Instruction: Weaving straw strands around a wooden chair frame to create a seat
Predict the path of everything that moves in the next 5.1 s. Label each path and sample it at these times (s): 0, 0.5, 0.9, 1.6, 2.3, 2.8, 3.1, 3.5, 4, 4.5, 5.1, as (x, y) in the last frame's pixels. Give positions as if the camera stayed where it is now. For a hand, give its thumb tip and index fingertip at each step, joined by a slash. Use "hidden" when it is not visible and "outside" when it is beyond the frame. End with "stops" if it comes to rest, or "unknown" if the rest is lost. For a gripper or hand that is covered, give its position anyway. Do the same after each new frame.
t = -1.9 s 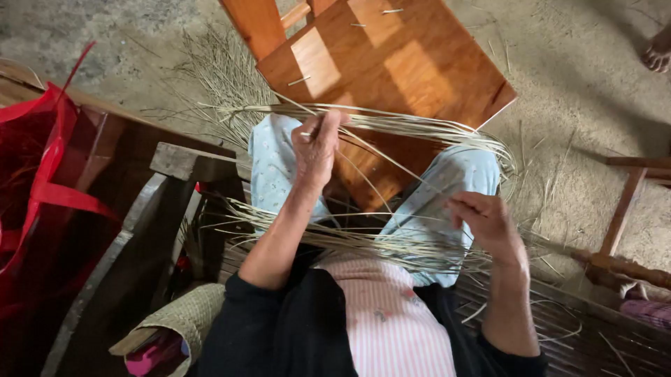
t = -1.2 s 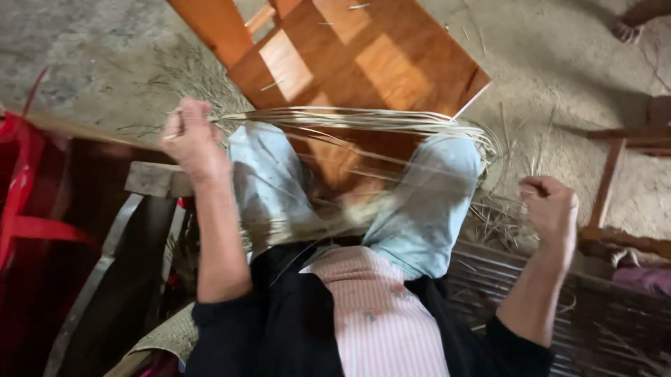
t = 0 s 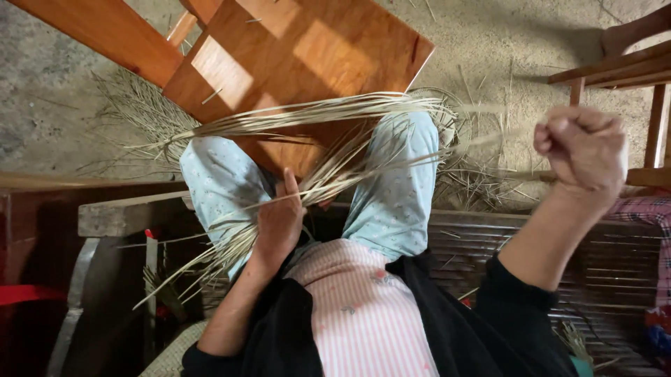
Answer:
bundle of split straw strands: (312, 188) (325, 260) (338, 167) (321, 188) (352, 162) (634, 92) (391, 169) (341, 194) (334, 203) (315, 214) (325, 203)
single straw strand: (414, 160) (381, 67) hidden hidden hidden hidden hidden hidden hidden hidden hidden
left hand: (302, 207)/(286, 169) (260, 233)/(270, 226) (319, 200)/(328, 200) (326, 211)/(329, 227) (342, 207)/(343, 226) (237, 217)/(233, 204) (325, 192)/(320, 172) (272, 172)/(271, 142) (238, 159)/(251, 159) (225, 152)/(268, 138) (239, 147)/(260, 154)
right hand: (557, 117)/(555, 117) (557, 69)/(561, 67) (333, 218)/(324, 217) (321, 201)/(312, 148) (326, 155)/(314, 142) (639, 100)/(645, 85) (382, 164)/(373, 169) (335, 197)/(330, 212) (331, 212)/(323, 221) (328, 217)/(325, 224) (329, 199)/(325, 203)

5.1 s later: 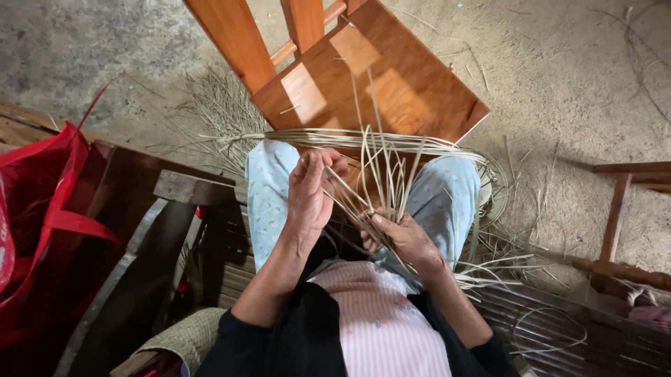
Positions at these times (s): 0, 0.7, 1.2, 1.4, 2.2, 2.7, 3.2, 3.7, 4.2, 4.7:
bundle of split straw strands: (382, 212) (371, 214) (364, 222) (361, 223) (385, 234) (379, 217) (381, 205) (370, 184) (372, 197) (365, 199)
left hand: (314, 152)/(327, 163) (324, 148)/(330, 148) (306, 143)/(335, 140) (316, 149)/(338, 148) (303, 142)/(315, 153) (285, 117)/(301, 135) (327, 129)/(335, 147) (342, 137)/(349, 151) (336, 115)/(296, 90) (330, 110)/(316, 103)
right hand: (372, 218)/(366, 222) (367, 221)/(357, 228) (368, 226)/(359, 224) (367, 228)/(358, 227) (398, 190)/(372, 191) (377, 211)/(363, 218) (373, 186)/(375, 185) (344, 183)/(348, 179) (359, 191)/(364, 187) (357, 193)/(360, 191)

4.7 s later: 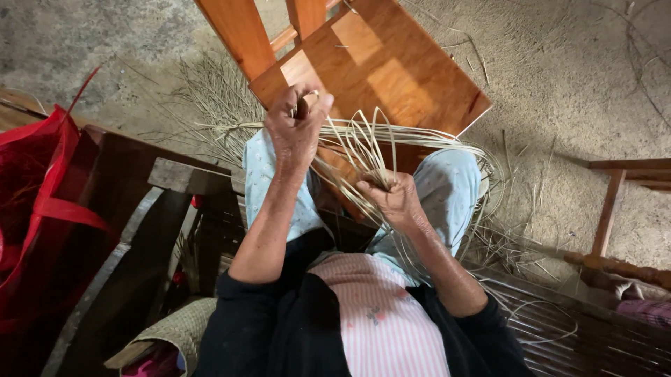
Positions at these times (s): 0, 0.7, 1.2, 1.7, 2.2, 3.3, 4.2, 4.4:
bundle of split straw strands: (367, 191) (365, 201) (360, 218) (360, 198) (361, 197) (356, 186) (363, 195) (363, 195)
left hand: (334, 99)/(319, 91) (212, 91)/(233, 108) (284, 100)/(278, 116) (371, 114)/(367, 99) (371, 119)/(370, 112) (307, 107)/(316, 116) (354, 123)/(363, 119) (366, 130)/(364, 126)
right hand: (358, 185)/(361, 183) (455, 149)/(440, 155) (445, 153)/(435, 157) (378, 178)/(375, 174) (369, 181)/(366, 180) (397, 149)/(391, 149) (380, 162)/(372, 173) (375, 164)/(373, 161)

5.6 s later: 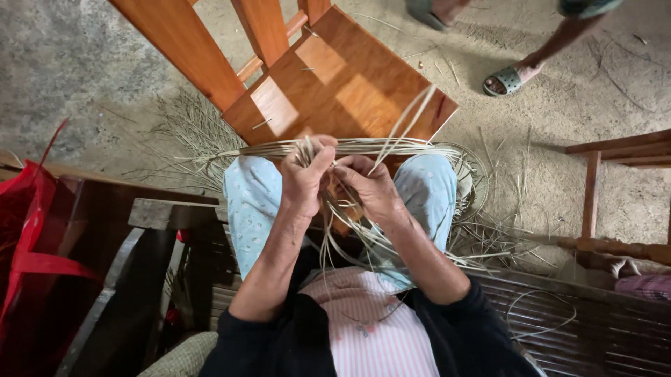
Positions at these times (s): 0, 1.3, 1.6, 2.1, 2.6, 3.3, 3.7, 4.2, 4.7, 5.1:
bundle of split straw strands: (348, 215) (369, 219) (386, 187) (389, 164) (419, 174) (355, 250) (338, 253) (330, 259) (360, 272) (338, 269)
left hand: (334, 146)/(327, 155) (345, 138)/(352, 120) (357, 161)/(331, 82) (310, 192)/(319, 175) (398, 249)/(378, 150) (345, 252)/(350, 256) (303, 253)/(318, 249) (245, 251)/(246, 234) (321, 273)/(314, 274) (324, 256)/(317, 234)
right hand: (333, 167)/(335, 163) (335, 213)/(315, 155) (363, 172)/(354, 158) (600, 87)/(567, 81) (411, 160)/(375, 183) (362, 277)/(356, 221) (400, 258)/(391, 248) (405, 261)/(403, 258) (404, 284)/(419, 277) (388, 130)/(394, 135)

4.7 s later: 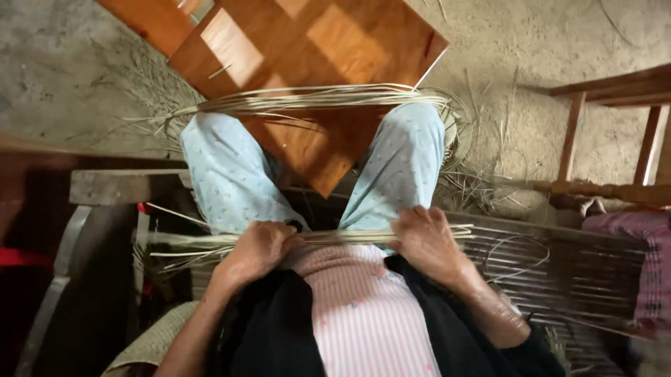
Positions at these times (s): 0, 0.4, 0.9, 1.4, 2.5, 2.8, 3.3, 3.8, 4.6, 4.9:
bundle of split straw strands: (341, 238) (315, 239) stops
single straw strand: hidden hidden hidden (306, 92) (302, 116) (321, 123) (342, 148) (335, 147) (332, 100) (331, 146)
left hand: (300, 241)/(292, 241) (301, 223)/(292, 199) (308, 180)/(296, 151) (316, 173)/(301, 147) (313, 135)/(312, 127) (295, 147)/(292, 149) (314, 142)/(314, 144) (323, 142)/(322, 145) (316, 160)/(355, 153) (253, 99)/(266, 99)
right hand: (388, 244)/(403, 236) (367, 75)/(373, 80) (329, 82)/(338, 84) (321, 93)/(322, 90) (305, 134)/(320, 134) (366, 92)/(369, 88) (369, 150)/(349, 104) (344, 149)/(344, 153) (364, 179)/(357, 187) (413, 163)/(410, 160)

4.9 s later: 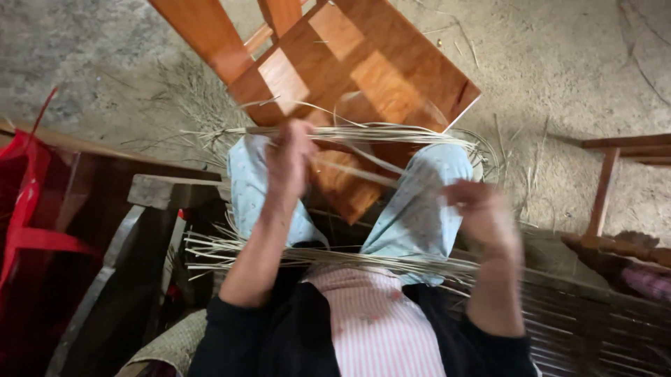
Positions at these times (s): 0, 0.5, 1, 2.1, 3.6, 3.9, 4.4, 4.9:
single straw strand: (367, 175) (398, 172) (374, 185) (380, 190) (359, 179) (361, 160) (344, 160) (336, 145)
left hand: (303, 126)/(314, 128) (359, 179)/(379, 180) (366, 164)/(376, 164) (368, 164)/(366, 178) (354, 164)/(348, 160) (293, 134)/(282, 139) (336, 150)/(326, 147) (303, 142)/(295, 144)
right hand: (443, 199)/(440, 196) (415, 192)/(419, 202) (383, 207)/(393, 215) (398, 201)/(394, 199) (362, 189)/(362, 188) (458, 157)/(457, 146) (352, 165)/(348, 159) (377, 154)/(374, 144)

